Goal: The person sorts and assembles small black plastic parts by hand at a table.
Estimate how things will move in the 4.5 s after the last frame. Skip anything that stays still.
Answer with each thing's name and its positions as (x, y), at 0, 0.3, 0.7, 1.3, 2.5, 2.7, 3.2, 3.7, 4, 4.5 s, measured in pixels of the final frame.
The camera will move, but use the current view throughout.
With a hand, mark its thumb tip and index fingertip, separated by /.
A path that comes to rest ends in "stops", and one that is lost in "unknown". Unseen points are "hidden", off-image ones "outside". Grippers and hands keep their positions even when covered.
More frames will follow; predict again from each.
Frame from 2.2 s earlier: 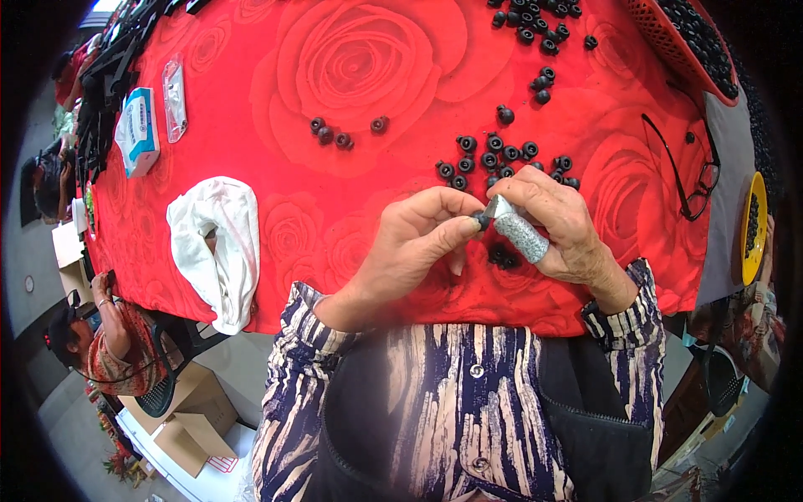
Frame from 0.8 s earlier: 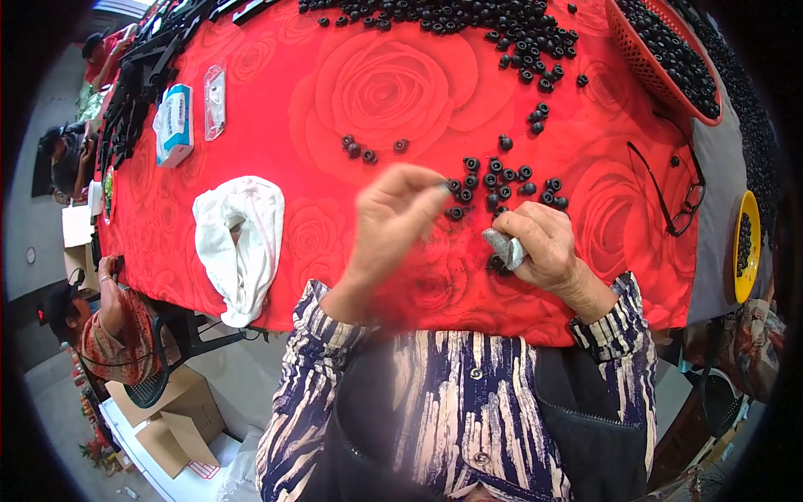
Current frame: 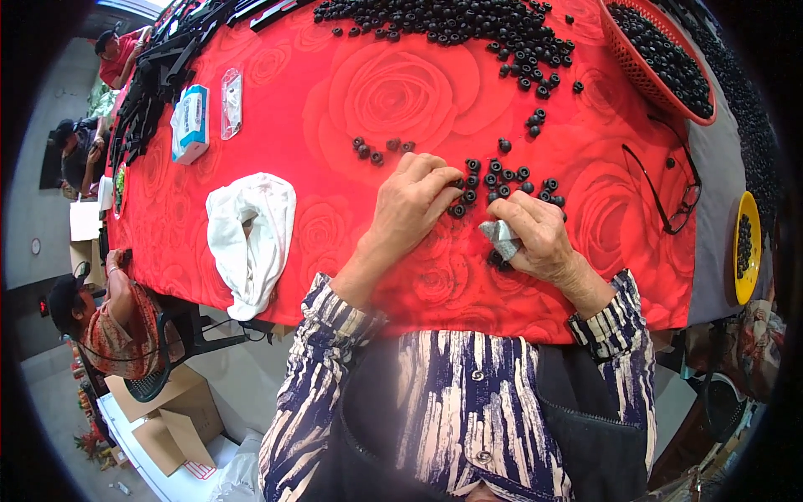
small metal trimming blade: (502, 232) (527, 215) (515, 239) (519, 249) (521, 218) (512, 214) (499, 218) (496, 223) (496, 224) (492, 245)
round black plastic part: (457, 183) (470, 206) (487, 230) (492, 237) (485, 233) (486, 231) (486, 231) (487, 235) (488, 234) (470, 214)
left hand: (452, 190)/(457, 174) (459, 207)/(474, 198) (470, 221)/(491, 224) (479, 229)/(493, 231) (474, 228)/(487, 226) (473, 227)/(486, 224) (475, 225)/(487, 226) (475, 228)/(487, 229) (474, 227)/(488, 227) (456, 209)/(475, 213)
right hand: (492, 229)/(496, 213) (504, 220)/(504, 192) (494, 245)/(494, 212) (489, 251)/(494, 222) (511, 242)/(505, 201) (508, 239)/(501, 201) (505, 238)/(500, 202) (503, 245)/(498, 209) (504, 242)/(499, 210) (497, 257)/(493, 217)

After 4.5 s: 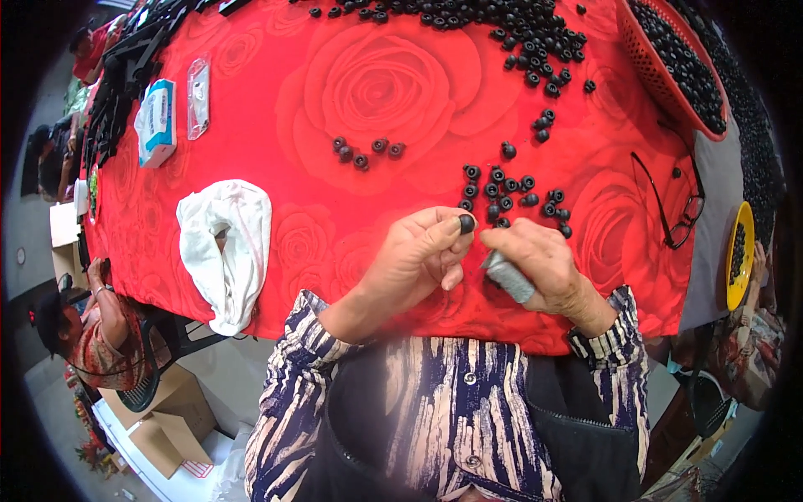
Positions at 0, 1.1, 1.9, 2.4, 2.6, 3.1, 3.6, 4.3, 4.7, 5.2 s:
small metal trimming blade: (489, 260) (522, 272) (494, 236) (492, 238) (496, 232) (494, 235) (495, 235) (494, 235) (489, 242) (505, 275)
round black plastic part: (465, 223) (487, 247) (485, 245) (484, 244) (483, 244) (484, 245) (485, 246) (485, 245) (482, 241) (491, 252)
left hand: (451, 220)/(471, 223) (472, 243)/(487, 244) unknown
right hand: (493, 271)/(492, 231) (496, 266)/(504, 239) (499, 254)/(497, 219) (496, 258)/(495, 224) (499, 253)/(499, 219) (499, 254)/(499, 220) (499, 253)/(498, 222) (500, 254)/(498, 220) (498, 257)/(496, 225) (495, 270)/(497, 236)

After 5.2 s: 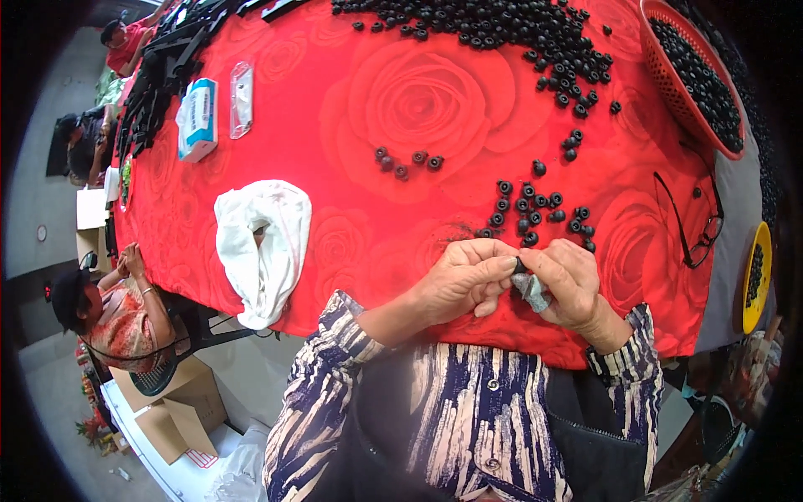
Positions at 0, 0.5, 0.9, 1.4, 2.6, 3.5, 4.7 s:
small metal trimming blade: (531, 286) (541, 291) (544, 273) (550, 263) (534, 318) (523, 247) (533, 284)
round black plastic part: (518, 265) (521, 255) (519, 247) (520, 260) (517, 266) (513, 260) (519, 266)
left hand: (505, 255)/(517, 263) (507, 244)/(518, 250) (508, 250)/(514, 236) (504, 254)/(513, 238) (503, 256)/(524, 264) (498, 250)/(516, 255) (504, 255)/(518, 266)
right hand: (521, 282)/(525, 249) (524, 270)/(533, 246) (520, 263)/(530, 244) (517, 265)/(527, 242) (536, 293)/(527, 264) (527, 261)/(528, 234) (518, 287)/(521, 247)

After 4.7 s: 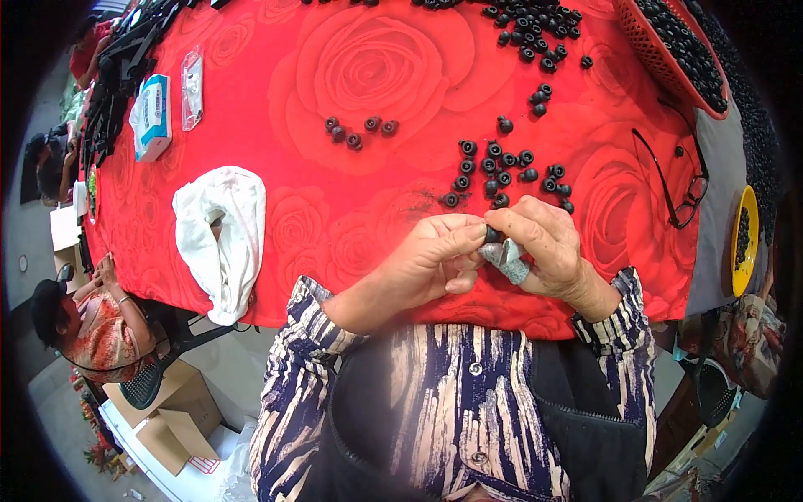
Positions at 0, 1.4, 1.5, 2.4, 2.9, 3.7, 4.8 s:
small metal trimming blade: (509, 252) (505, 212) (506, 214) (520, 280) (524, 209) (494, 216) (492, 219)
round black plastic part: (492, 233) (365, 195) stops
round black plastic part: (449, 200) (455, 200) (459, 200) (490, 238) (484, 228) stops
left hand: (475, 223)/(491, 234) (456, 206)/(446, 193) (460, 209)/(451, 196) (474, 234)/(494, 233) (469, 226)/(486, 224) stops
right hand: (493, 256)/(493, 212) (490, 214)/(497, 189) (490, 216)/(496, 190) (495, 257)/(496, 226) (511, 237)/(507, 195) (506, 237)/(500, 204) (503, 235)/(498, 206)

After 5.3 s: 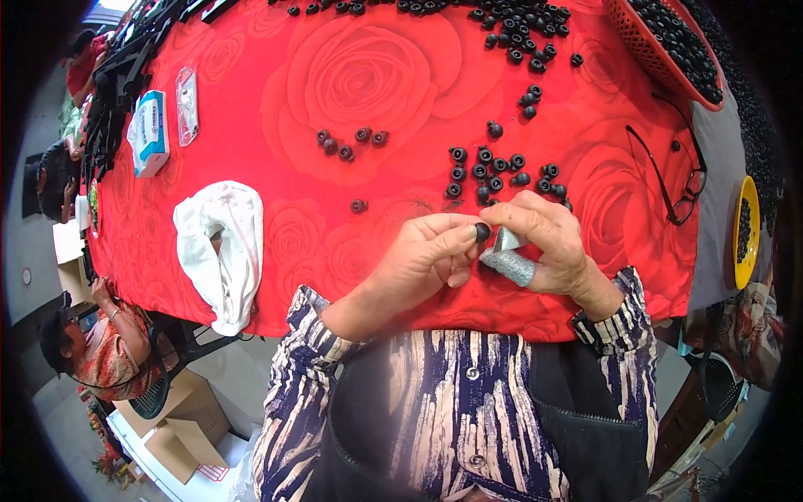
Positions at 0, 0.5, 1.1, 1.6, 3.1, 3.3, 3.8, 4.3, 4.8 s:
small metal trimming blade: (504, 240) (507, 278) (517, 265) (507, 247) (514, 245) (508, 251) (521, 262) (518, 218) (489, 214)
round black plastic part: (482, 232) (483, 237) (465, 211) hidden (371, 189) stops
round black plastic part: (454, 191) (454, 191) (454, 191) (454, 191) (480, 229) (482, 233) (484, 245) (475, 223) (479, 227)
left hand: (464, 224)/(484, 225) (467, 230)/(489, 233) (447, 207)/(459, 203) (411, 171)/(399, 161) (465, 221)/(484, 216) (464, 223)/(484, 219) (468, 239)/(482, 242) (462, 222)/(478, 219) (464, 226)/(479, 219)
right hand: (491, 255)/(489, 215) (496, 256)/(492, 225) (490, 245)/(500, 229) (484, 230)/(499, 219) (490, 248)/(490, 215) (492, 249)/(487, 217) (488, 265)/(485, 235) (495, 243)/(502, 196) (499, 230)/(495, 198)

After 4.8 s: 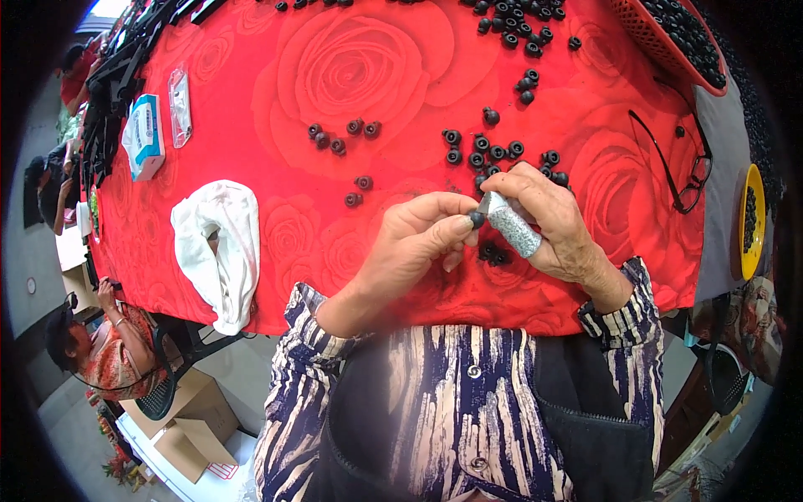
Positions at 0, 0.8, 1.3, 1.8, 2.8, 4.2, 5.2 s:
small metal trimming blade: (487, 205) (487, 213) (487, 220) (483, 260) (512, 207) (487, 234) (508, 280)
round black plastic part: (476, 218) (479, 228) (479, 234) (446, 201) (478, 224) (479, 244) (479, 228)
left hand: (460, 218)/(477, 210) (462, 222)/(482, 219) (462, 226)/(482, 228) (432, 199)/(454, 200) (463, 222)/(482, 223) (458, 227)/(478, 235) (464, 220)/(483, 225)
right hand: (498, 222)/(492, 187) (496, 227)/(488, 195) (498, 236)/(489, 202) (496, 264)/(482, 225) (499, 243)/(499, 189) (498, 248)/(483, 210) (493, 253)/(489, 219)

